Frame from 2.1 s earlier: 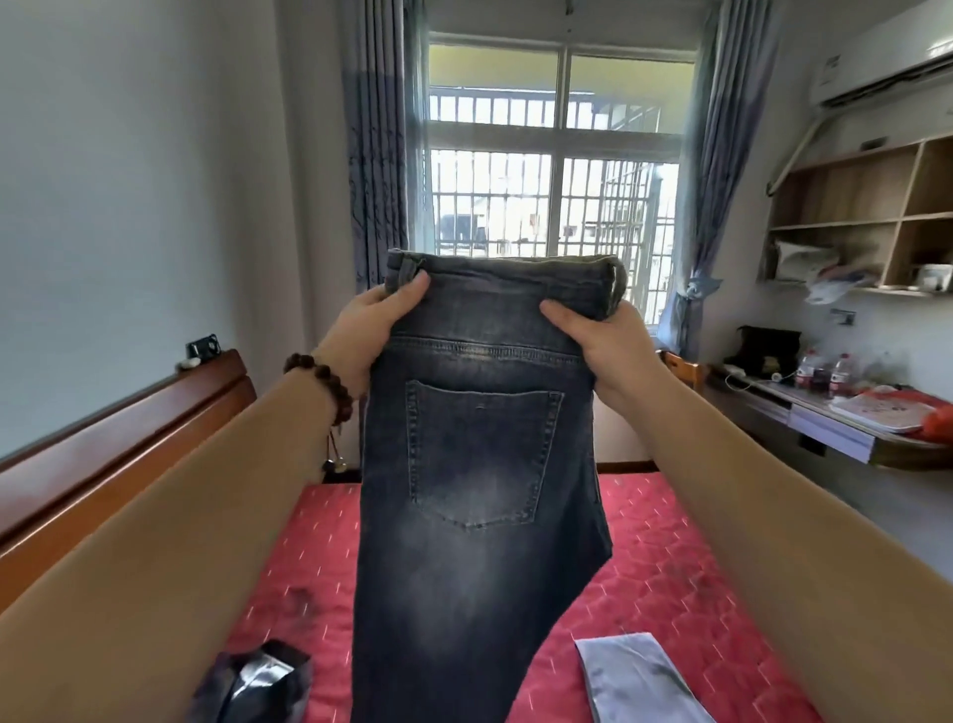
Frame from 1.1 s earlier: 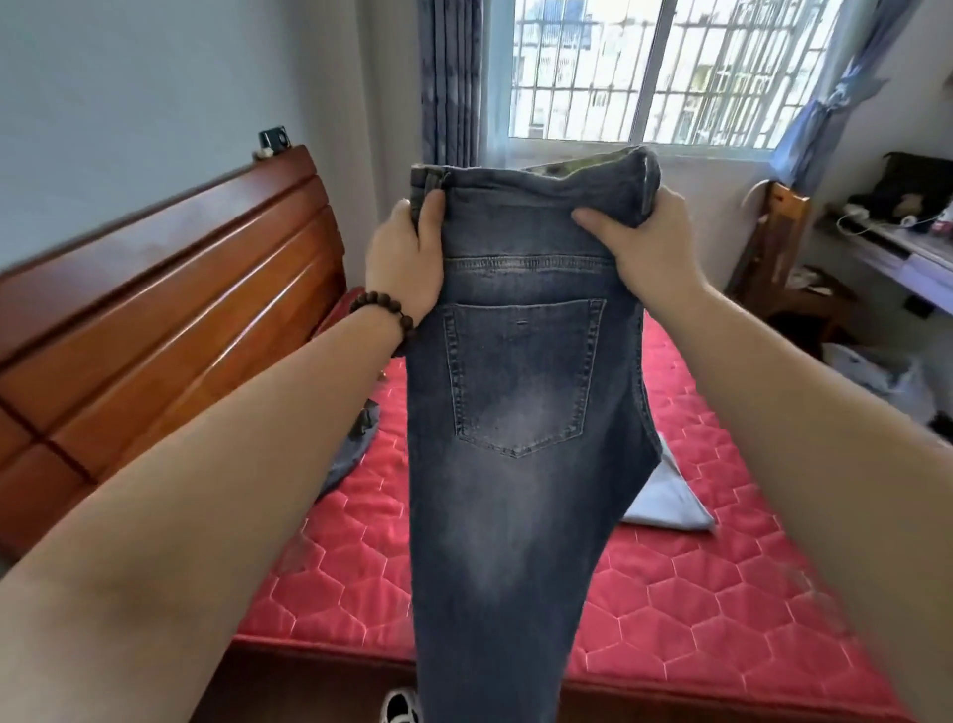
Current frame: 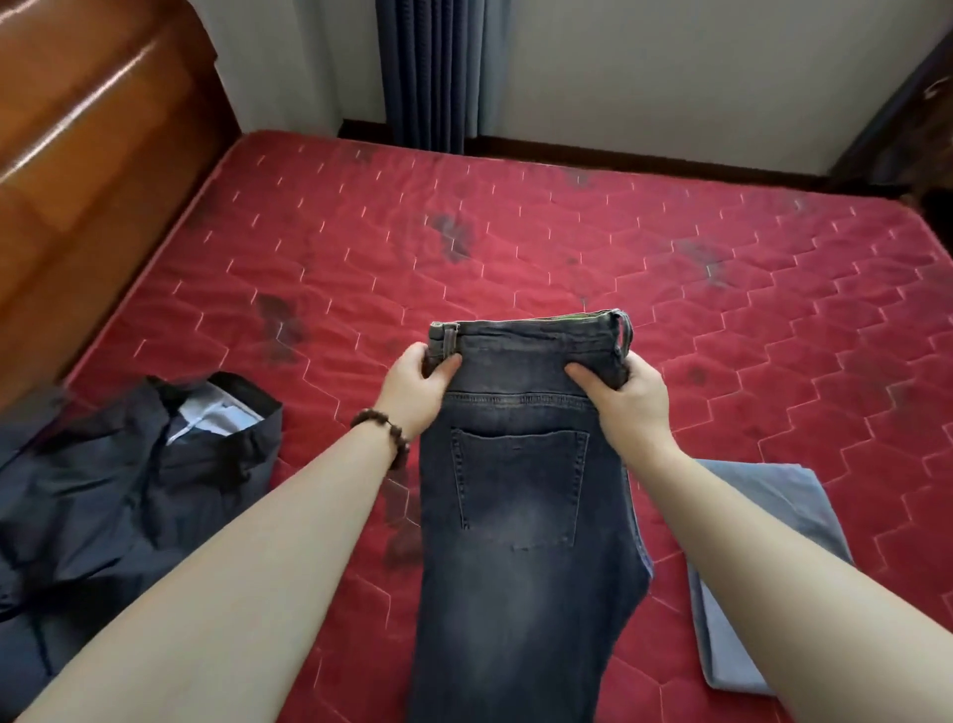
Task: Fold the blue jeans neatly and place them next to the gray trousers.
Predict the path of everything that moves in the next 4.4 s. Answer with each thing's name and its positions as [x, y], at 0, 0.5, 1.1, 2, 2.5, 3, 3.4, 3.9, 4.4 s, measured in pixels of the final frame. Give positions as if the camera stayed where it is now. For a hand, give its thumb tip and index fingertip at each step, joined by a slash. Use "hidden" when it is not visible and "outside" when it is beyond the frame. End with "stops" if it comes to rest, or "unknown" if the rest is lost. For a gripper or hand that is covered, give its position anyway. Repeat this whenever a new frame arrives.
blue jeans: [518, 604] [501, 565] [493, 595] [493, 595] [493, 595] [489, 601] [497, 629] [493, 627] [499, 602]
left hand: [457, 356]/[448, 366] [442, 389]/[424, 391] [476, 464]/[466, 431] outside outside outside outside outside [436, 608]/[436, 614]
right hand: [569, 364]/[583, 360] [539, 392]/[574, 391] [525, 459]/[538, 435] outside outside outside outside outside [555, 616]/[564, 623]

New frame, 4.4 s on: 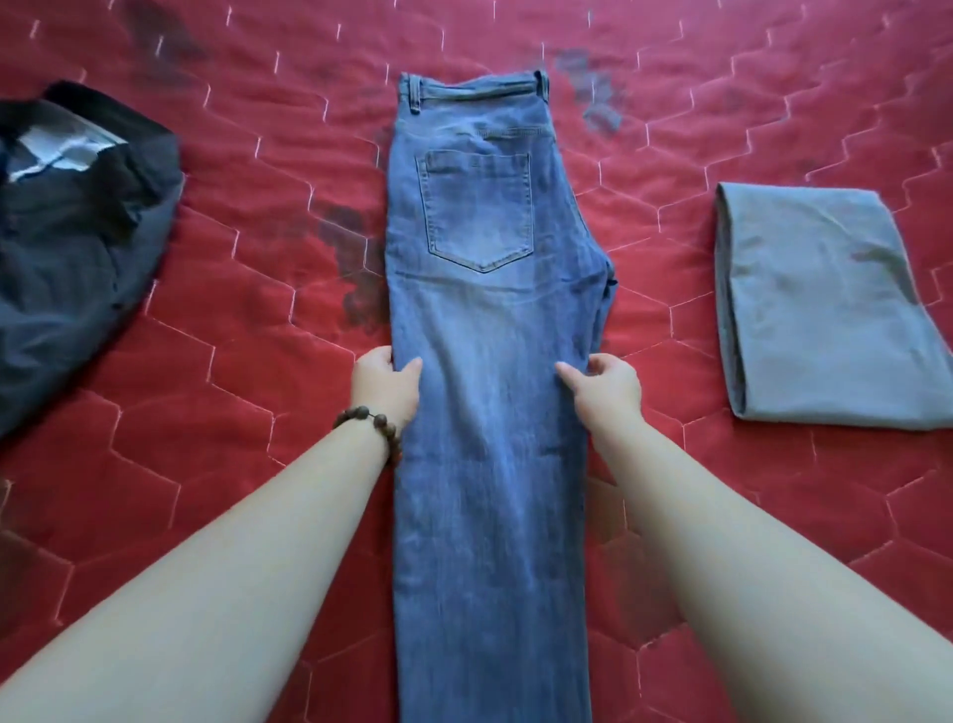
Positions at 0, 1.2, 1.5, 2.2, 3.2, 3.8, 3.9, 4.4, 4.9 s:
blue jeans: [491, 388] [495, 371] stops
left hand: [414, 360]/[415, 369] [418, 179]/[418, 196] [423, 160]/[397, 133] [464, 212]/[444, 171] [488, 433]/[470, 380] [460, 704]/[437, 625] outside/[472, 653] [456, 589]/[453, 537] [493, 543]/[487, 482]
right hand: [561, 362]/[571, 372] [548, 193]/[564, 193] [563, 172]/[575, 162] [494, 149]/[490, 115] [500, 437]/[507, 393] [545, 678]/[560, 607] outside/[517, 653] [460, 576]/[470, 513] [545, 603]/[538, 580]

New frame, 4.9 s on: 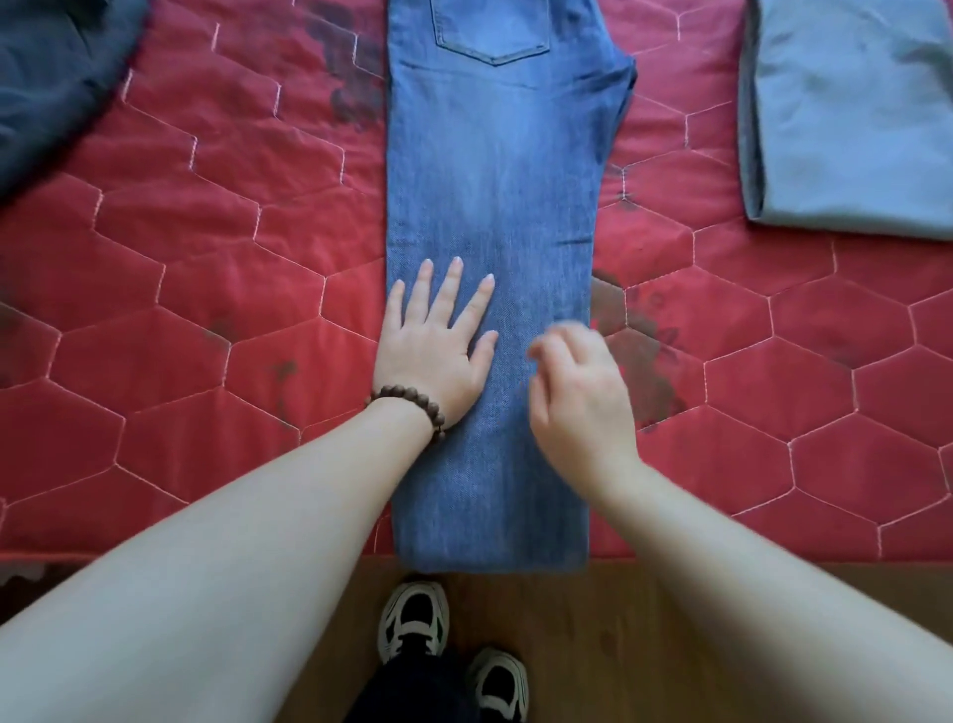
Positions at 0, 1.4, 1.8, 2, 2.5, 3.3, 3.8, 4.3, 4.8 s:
blue jeans: [494, 216] [492, 265] [498, 247] [502, 175] [503, 162] [498, 134] [496, 140] [494, 115] [493, 96]
left hand: [488, 332]/[483, 279] [370, 634]/[437, 584] [395, 521]/[432, 510] [418, 248]/[425, 295] [433, 258]/[436, 231] [419, 44]/[420, 44] [418, 49]/[418, 66] [404, 187]/[419, 216] [416, 228]/[425, 226]
right hand: [539, 370]/[533, 361] [574, 573]/[574, 605] [631, 541]/[596, 520] [582, 297]/[558, 275] [537, 261]/[554, 243] [532, 44]/[535, 36] [523, 62]/[532, 78] [534, 186]/[555, 209] [561, 245]/[562, 247]

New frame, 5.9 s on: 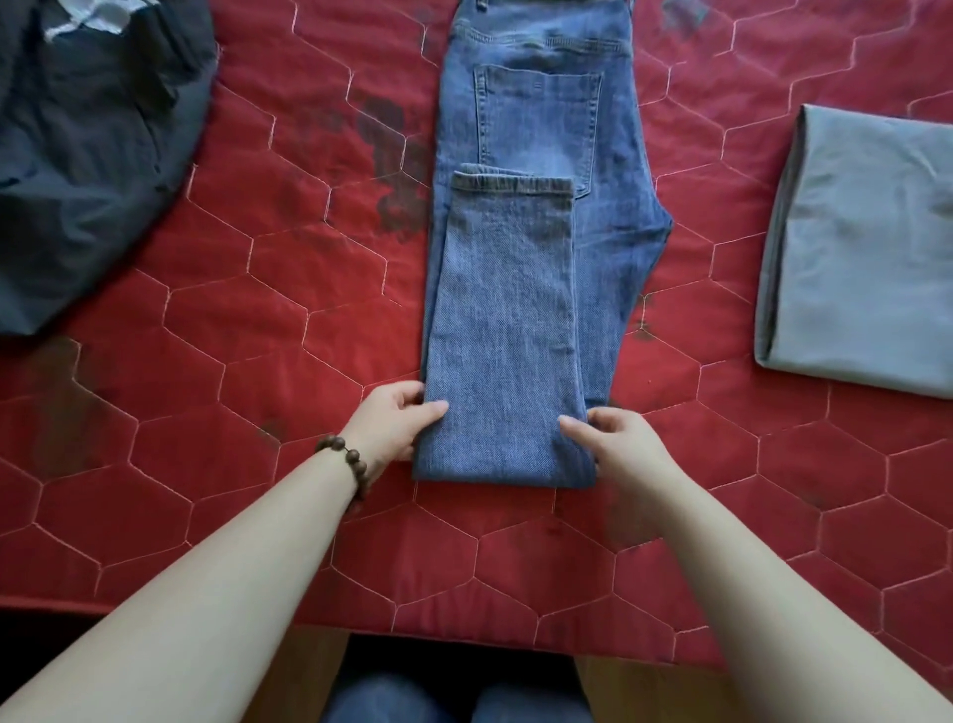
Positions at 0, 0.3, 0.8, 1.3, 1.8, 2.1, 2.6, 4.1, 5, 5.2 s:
left hand: [446, 404]/[452, 401] [456, 366]/[468, 356] [462, 292]/[468, 303] [464, 275]/[474, 258] [473, 201]/[474, 184] [440, 251]/[448, 235] [504, 402]/[495, 343] [512, 260]/[485, 201] [399, 288]/[435, 255] [435, 267]/[480, 249]
right hand: [556, 419]/[564, 440] [565, 379]/[564, 381] [566, 313]/[559, 343] [563, 290]/[567, 269] [569, 204]/[570, 205] [588, 249]/[598, 235] [518, 384]/[534, 329] [524, 225]/[514, 182] [645, 325]/[636, 272] [627, 289]/[572, 253]

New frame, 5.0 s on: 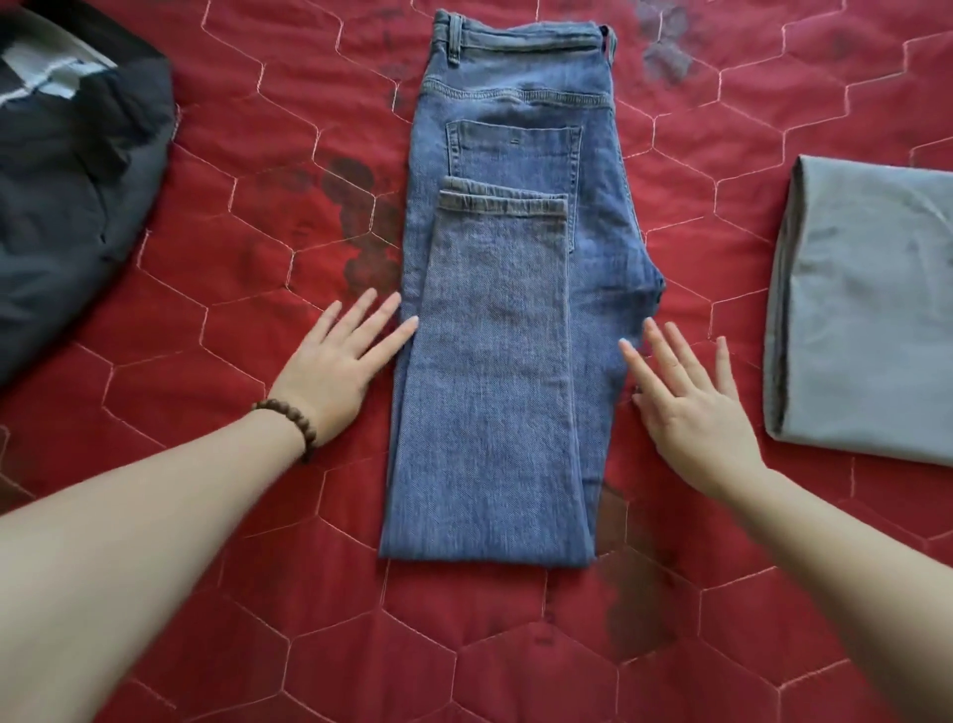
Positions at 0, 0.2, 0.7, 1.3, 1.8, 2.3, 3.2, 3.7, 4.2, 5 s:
blue jeans: [514, 291] [514, 291] [516, 258] [518, 271] [521, 264] [527, 240] [527, 240] [527, 240] [527, 240] [531, 314]
left hand: [365, 360]/[406, 320] [404, 337]/[456, 313] [437, 254]/[434, 270] [437, 268]/[433, 279] [452, 200]/[437, 219] [507, 295]/[501, 246] [503, 299]/[492, 252] [507, 302]/[500, 228] [506, 297]/[500, 228] [471, 321]/[464, 267]
right hand: [640, 394]/[627, 337] [618, 355]/[556, 316] [599, 280]/[593, 285] [580, 298]/[583, 317] [595, 245]/[587, 240] [514, 297]/[513, 254] [434, 184]/[415, 148] [548, 156]/[534, 121] [524, 274]/[530, 228] [579, 336]/[607, 259]

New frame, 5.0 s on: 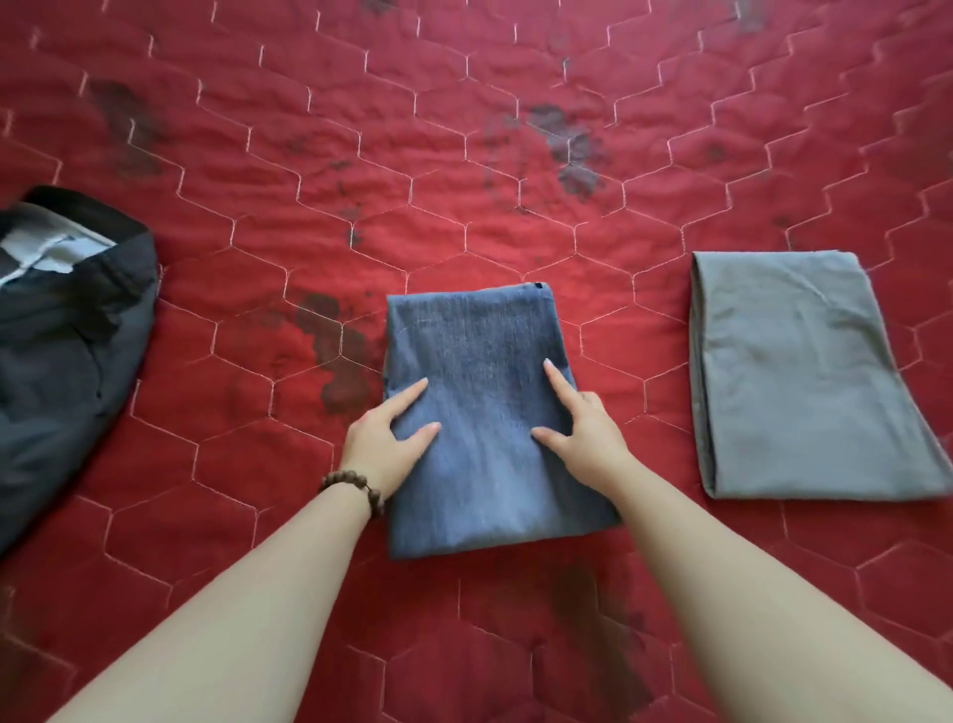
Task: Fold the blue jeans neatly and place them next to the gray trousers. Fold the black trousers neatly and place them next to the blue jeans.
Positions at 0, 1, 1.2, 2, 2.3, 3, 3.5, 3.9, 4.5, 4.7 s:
blue jeans: [485, 417] [806, 371] [811, 376] [793, 375] stops
left hand: [435, 427]/[424, 380] [772, 380]/[755, 326] [786, 388]/[769, 332] [800, 371]/[758, 311] [797, 411]/[753, 342] outside/[873, 391] unknown
right hand: [530, 426]/[545, 358] [861, 391]/[879, 332] [871, 394]/[891, 334] [833, 347]/[842, 300] [820, 391]/[820, 343] outside outside outside outside outside

